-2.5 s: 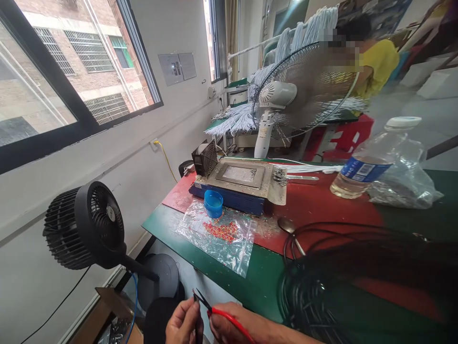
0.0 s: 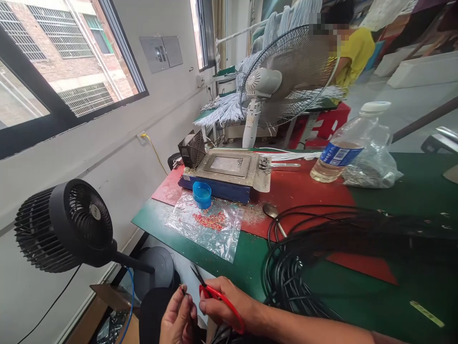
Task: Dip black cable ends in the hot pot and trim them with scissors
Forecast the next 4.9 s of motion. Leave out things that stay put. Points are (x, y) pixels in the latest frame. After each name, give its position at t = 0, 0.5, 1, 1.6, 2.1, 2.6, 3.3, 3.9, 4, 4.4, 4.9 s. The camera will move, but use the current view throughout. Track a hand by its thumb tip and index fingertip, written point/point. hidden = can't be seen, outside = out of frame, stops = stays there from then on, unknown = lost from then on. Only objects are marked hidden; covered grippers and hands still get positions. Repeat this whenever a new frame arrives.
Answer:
red-handled scissors: (211, 293) (209, 310) (209, 308) (209, 306) (209, 308) (208, 308) (208, 309) (208, 309) (207, 309) (213, 289) (212, 291)
left hand: (190, 297)/(185, 288) (185, 297)/(179, 288) (186, 298)/(180, 290) (187, 296)/(184, 288) (182, 294)/(185, 289) (182, 294)/(185, 287) (184, 295)/(185, 289) (187, 301)/(188, 297) (188, 300)/(189, 299) (194, 303)/(197, 299) (194, 303)/(197, 297)
right hand: (204, 307)/(207, 313) (198, 322)/(210, 338) (200, 319)/(210, 342) (200, 317)/(209, 338) (200, 319)/(208, 337) (199, 319)/(209, 337) (200, 321)/(213, 338) (198, 316)/(212, 343) (197, 317)/(210, 343) (199, 295)/(208, 305) (204, 303)/(211, 310)

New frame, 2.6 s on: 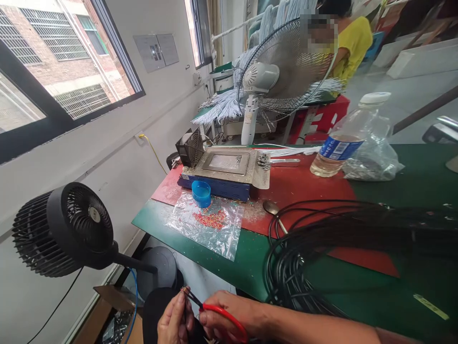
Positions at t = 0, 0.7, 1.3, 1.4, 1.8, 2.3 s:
red-handled scissors: (210, 308) (210, 309) (210, 309) (209, 309) (214, 289) (213, 291)
black cable: (186, 306) (184, 305) (184, 308) (184, 308) (194, 307) (196, 308)
left hand: (183, 295)/(186, 288) (186, 296)/(187, 290) (188, 301)/(189, 297) (189, 301)/(191, 299) (196, 303)/(199, 299) (196, 303)/(198, 297)
right hand: (201, 319)/(212, 338) (202, 321)/(215, 338) (200, 316)/(215, 343) (199, 318)/(213, 343) (200, 295)/(210, 305) (205, 303)/(213, 310)

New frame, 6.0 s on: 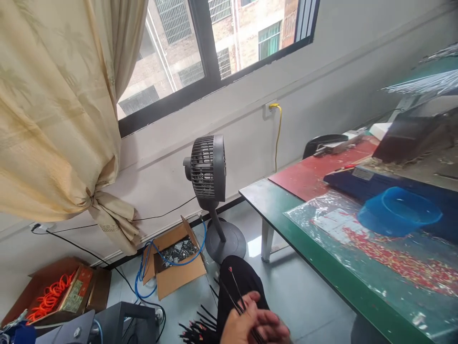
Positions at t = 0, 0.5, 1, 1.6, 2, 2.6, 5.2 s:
black cable: (242, 301) (267, 296) (320, 338) (338, 324) (338, 325) (304, 291) hidden
left hand: (251, 299)/(258, 298) (283, 280)/(293, 281) outside (377, 339)/outside (358, 324)/outside (335, 294)/(327, 296) unknown

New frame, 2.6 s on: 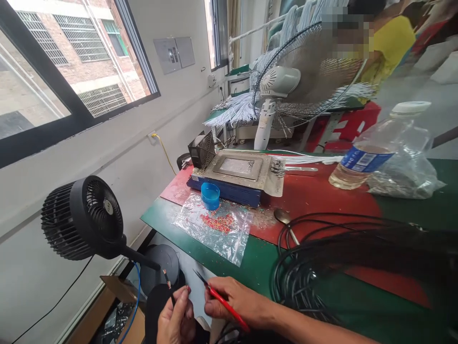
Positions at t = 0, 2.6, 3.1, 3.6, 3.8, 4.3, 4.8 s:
red-handled scissors: (217, 296) hidden hidden (225, 277) (225, 276) (221, 276) (220, 276)
black cable: (174, 302) hidden hidden (199, 300) (196, 298) (197, 296) (197, 293)

